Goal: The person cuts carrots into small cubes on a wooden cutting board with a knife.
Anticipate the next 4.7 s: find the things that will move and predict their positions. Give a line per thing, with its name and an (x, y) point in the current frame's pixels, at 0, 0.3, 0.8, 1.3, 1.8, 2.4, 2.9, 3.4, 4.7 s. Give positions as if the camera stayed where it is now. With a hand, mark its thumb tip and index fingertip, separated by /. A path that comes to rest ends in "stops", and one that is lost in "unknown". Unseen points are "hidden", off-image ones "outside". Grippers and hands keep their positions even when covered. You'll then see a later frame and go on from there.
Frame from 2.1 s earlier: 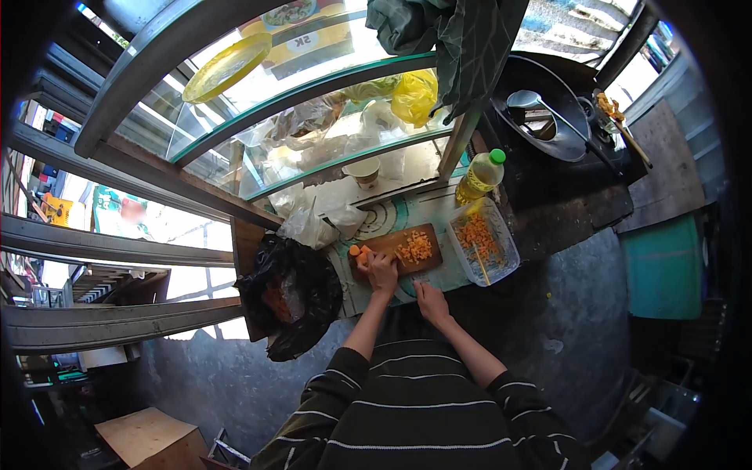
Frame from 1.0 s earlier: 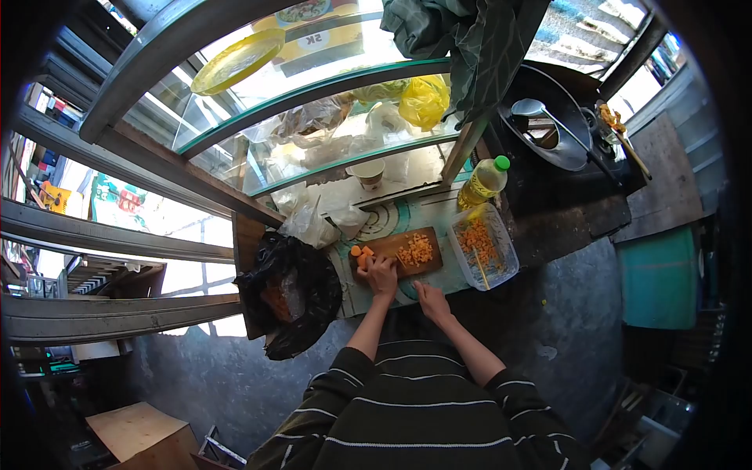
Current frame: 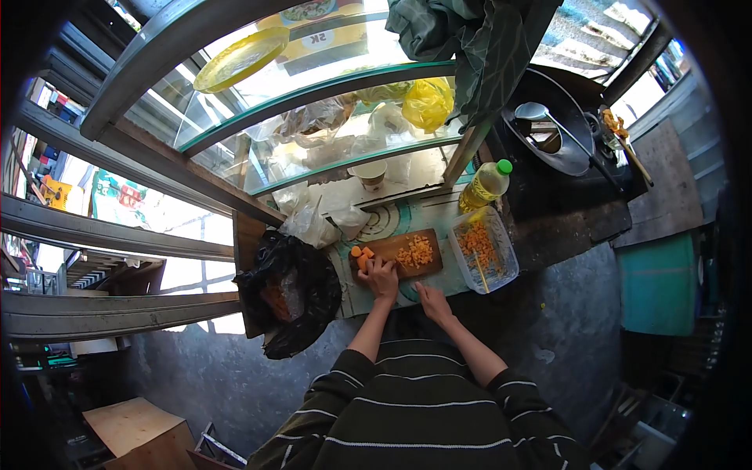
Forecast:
kitchen knife: (407, 275) (404, 268) (406, 272) (409, 275) (411, 276) (412, 277) (425, 271) (431, 274) (414, 273)
carrot chunk: (368, 253) (368, 253) (368, 253) (368, 253) (368, 253) (368, 253) (368, 253) (368, 253) (390, 258)
left hand: (394, 266)/(392, 264) (395, 265)/(393, 263) (394, 266)/(392, 263) (393, 267)/(393, 263) (394, 267)/(393, 264) (395, 265)/(393, 262) (417, 258)/(409, 246) (398, 250)/(396, 247) (395, 260)/(388, 252)
right hand: (418, 282)/(419, 293) (414, 277)/(419, 288) (415, 279)/(421, 292) (419, 281)/(427, 296) (420, 279)/(429, 293) (422, 282)/(428, 296) (431, 280)/(439, 285) (443, 291)/(448, 293) (424, 284)/(421, 294)

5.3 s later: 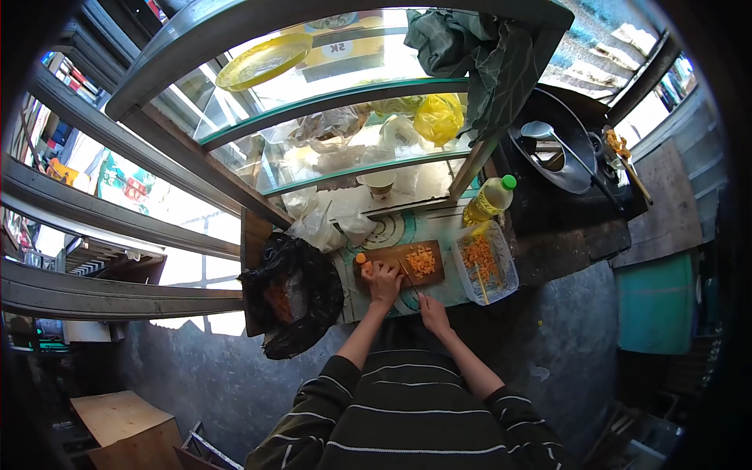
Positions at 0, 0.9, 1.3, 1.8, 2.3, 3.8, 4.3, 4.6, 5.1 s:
kitchen knife: (411, 282) (410, 281) (419, 278) (416, 291) (423, 295) (413, 287) (410, 282) stops

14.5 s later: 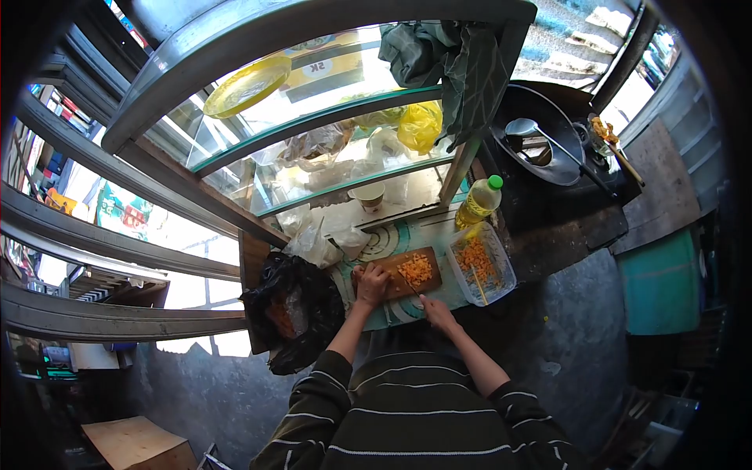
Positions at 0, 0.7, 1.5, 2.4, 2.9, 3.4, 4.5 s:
kitchen knife: (411, 288) (422, 289) (421, 307) (411, 290) (414, 284) (422, 282) (430, 289)
left hand: (390, 278)/(389, 276) (406, 271)/(403, 264) (390, 273)/(390, 272) (375, 284)/(356, 277) (411, 293)/(408, 282) (408, 274)/(405, 275) (405, 268)/(401, 265)
right hand: (420, 296)/(427, 315) (434, 302)/(442, 306) (426, 311)/(426, 322) (418, 298)/(422, 304) (425, 292)/(420, 309) (431, 296)/(426, 311) (436, 295)/(432, 305)

